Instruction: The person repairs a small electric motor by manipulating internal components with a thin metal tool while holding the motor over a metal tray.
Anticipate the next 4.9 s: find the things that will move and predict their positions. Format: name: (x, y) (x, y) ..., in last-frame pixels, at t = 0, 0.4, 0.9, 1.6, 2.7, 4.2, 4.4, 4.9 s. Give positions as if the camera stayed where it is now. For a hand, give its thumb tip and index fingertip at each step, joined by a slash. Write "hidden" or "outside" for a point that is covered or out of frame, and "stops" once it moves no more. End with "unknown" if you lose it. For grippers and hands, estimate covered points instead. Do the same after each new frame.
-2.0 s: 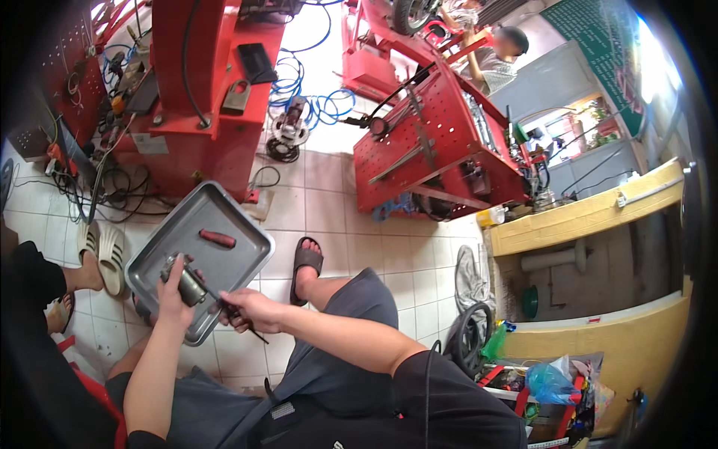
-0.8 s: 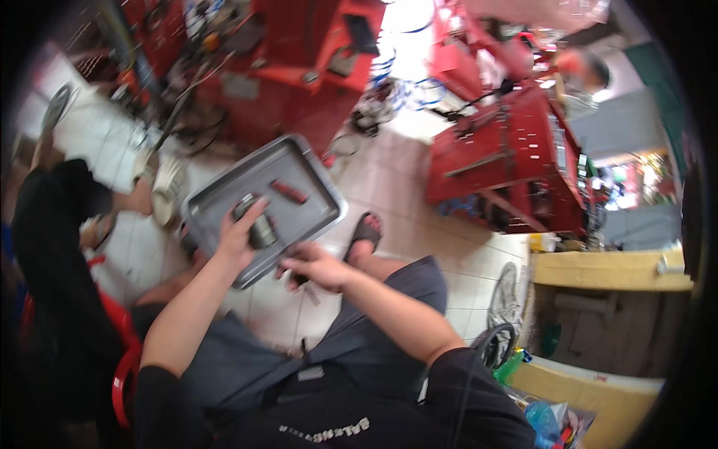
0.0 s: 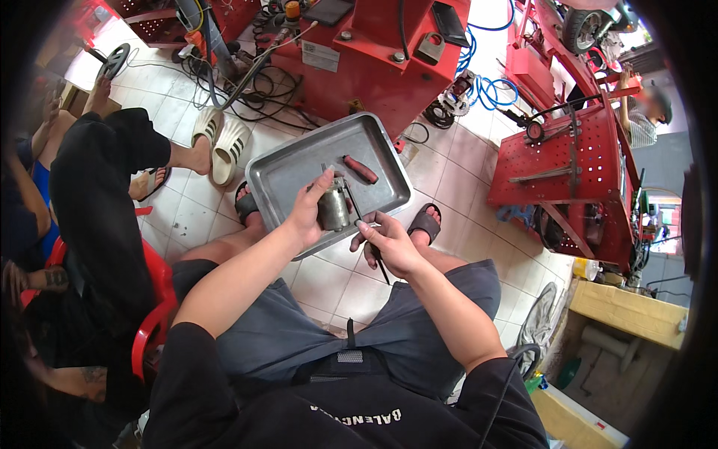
small cylindrical metal motor: (333, 204) (327, 200) (327, 198) (330, 203) (331, 204) (317, 200) stops
long thin screwdriver shaft: (366, 231) (362, 235) (356, 237) (354, 240) (349, 247) (347, 252) (349, 251) (351, 235)
left hand: (325, 170)/(342, 178) (315, 164)/(335, 172) (320, 165)/(334, 171) (330, 173)/(340, 172) (328, 173)/(341, 179) (321, 166)/(321, 175) (317, 171)/(313, 182) (303, 165)/(318, 180)
right hand: (362, 223)/(358, 225) (358, 226)/(355, 230) (357, 233)/(345, 237) (348, 250)/(345, 248) (350, 264)/(342, 256) (343, 264)/(347, 261) (343, 255)/(344, 253) (348, 236)/(344, 237)

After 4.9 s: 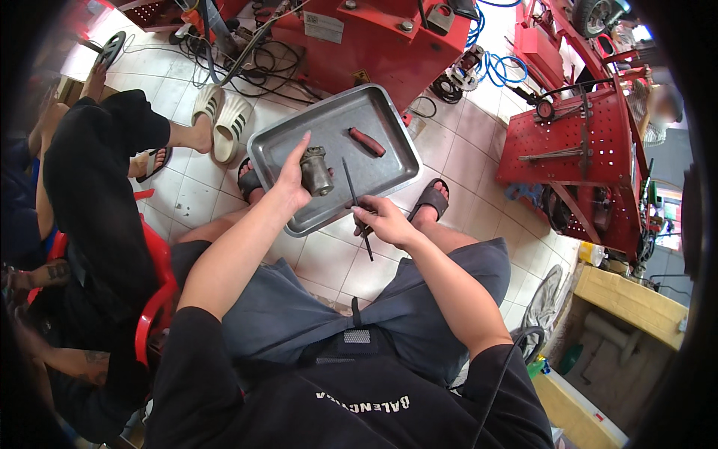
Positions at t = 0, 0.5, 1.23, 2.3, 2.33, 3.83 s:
small cylindrical metal motor: (316, 172) (320, 166) (331, 170) (333, 180) stops
long thin screwdriver shaft: (358, 209) (351, 216) (349, 216) (351, 223) (350, 224) (356, 226)
left hand: (307, 137)/(323, 153) (311, 133)/(331, 142) (319, 136)/(340, 148) (339, 151)/(340, 158) stops
right hand: (355, 210)/(350, 211) (355, 228)/(341, 219) (353, 229)/(341, 220) (348, 238)/(339, 232) (349, 239)/(339, 233) (354, 243)/(346, 232)

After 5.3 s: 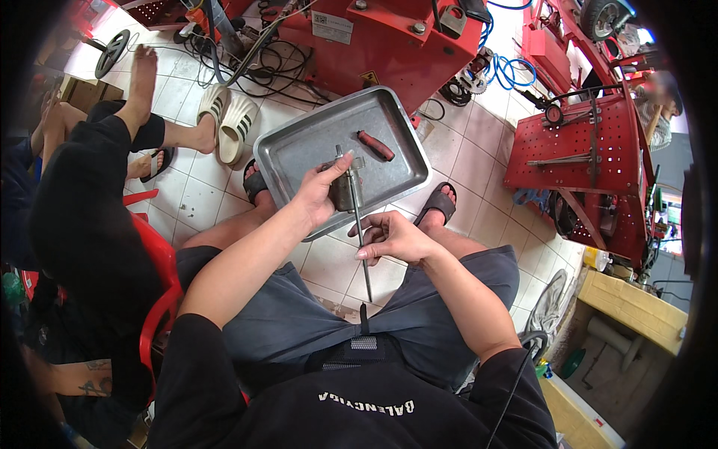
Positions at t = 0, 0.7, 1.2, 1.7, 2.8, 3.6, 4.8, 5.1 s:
small cylindrical metal motor: (344, 185) (332, 178) (331, 181) (336, 182) (327, 169) (332, 154) (338, 168) (338, 166)
long thin screwdriver shaft: (360, 237) (362, 238) (363, 224) (361, 225) (380, 200) (366, 200) (358, 199) (355, 200)
left hand: (347, 154)/(350, 165) (347, 155)/(330, 154) (342, 155)/(329, 157) (341, 154)/(338, 160) (310, 133)/(325, 141) (305, 127)/(341, 133) (313, 140)/(340, 146) (311, 138)/(341, 145)
right hand: (362, 251)/(351, 238) (354, 249)/(359, 245) (358, 231)/(363, 228) (356, 236)/(361, 231) (375, 200)/(371, 207) (372, 211)/(359, 199) (365, 216)/(358, 201) (361, 214)/(356, 197)

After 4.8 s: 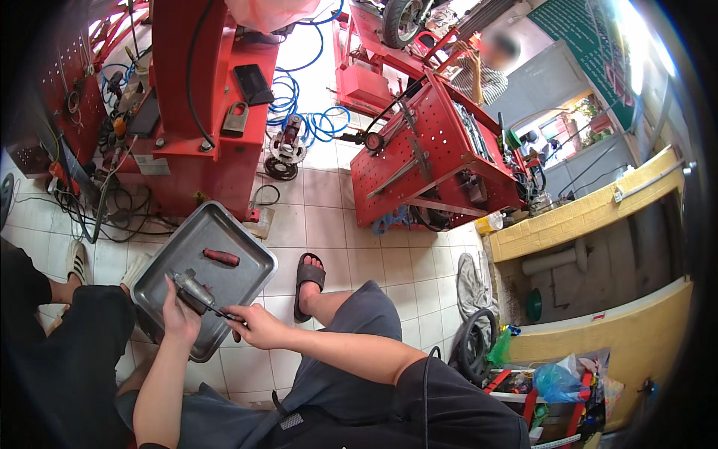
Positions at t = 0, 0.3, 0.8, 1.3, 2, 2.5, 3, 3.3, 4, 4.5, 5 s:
long thin screwdriver shaft: (218, 311) (215, 313) (221, 307) (229, 316) (228, 315) (231, 318) (230, 320) (228, 322) stops
right hand: (229, 322)/(219, 312) (225, 323)/(216, 310) (233, 320)/(227, 309) (232, 320)/(224, 322) (230, 319)/(229, 321) (228, 326)/(229, 325) stops

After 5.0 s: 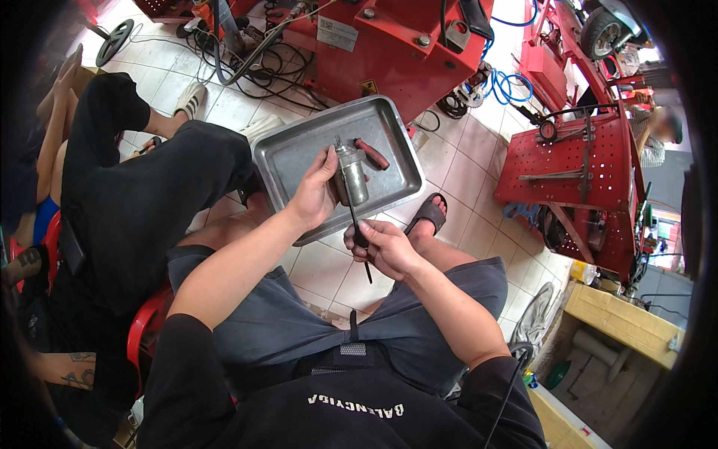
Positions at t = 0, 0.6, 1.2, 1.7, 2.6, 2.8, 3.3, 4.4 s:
long thin screwdriver shaft: (356, 227) (362, 228) (361, 230) (360, 231) (384, 211) (387, 208) (402, 195) (395, 197)
right hand: (360, 222)/(352, 229) (360, 222)/(349, 228) (362, 225)/(351, 229) (360, 225)/(349, 232) (387, 199)/(373, 206) (389, 196)/(375, 202) (379, 204)/(387, 181) (391, 194)/(385, 190)

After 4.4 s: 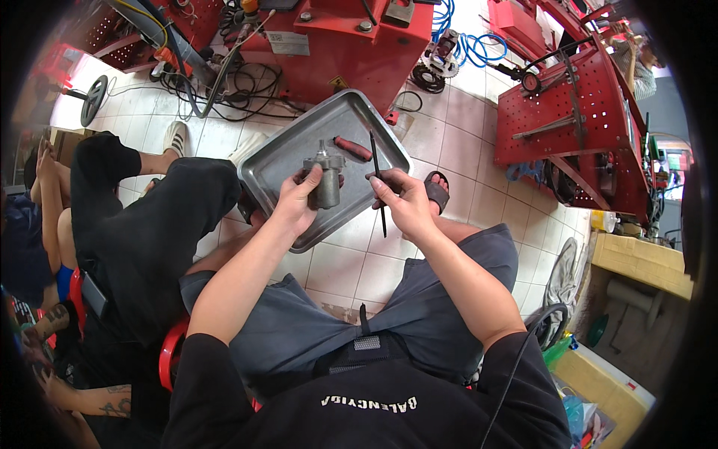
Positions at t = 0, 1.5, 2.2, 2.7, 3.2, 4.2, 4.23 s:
long thin screwdriver shaft: (378, 185) (350, 248) (353, 255) (352, 250) (360, 253) stops
right hand: (373, 183)/(368, 180) (348, 241)/(335, 246) (351, 246)/(342, 256) (347, 248)/(339, 246) (350, 252)/(343, 247) (352, 261)/(340, 252) (351, 260)/(342, 251)

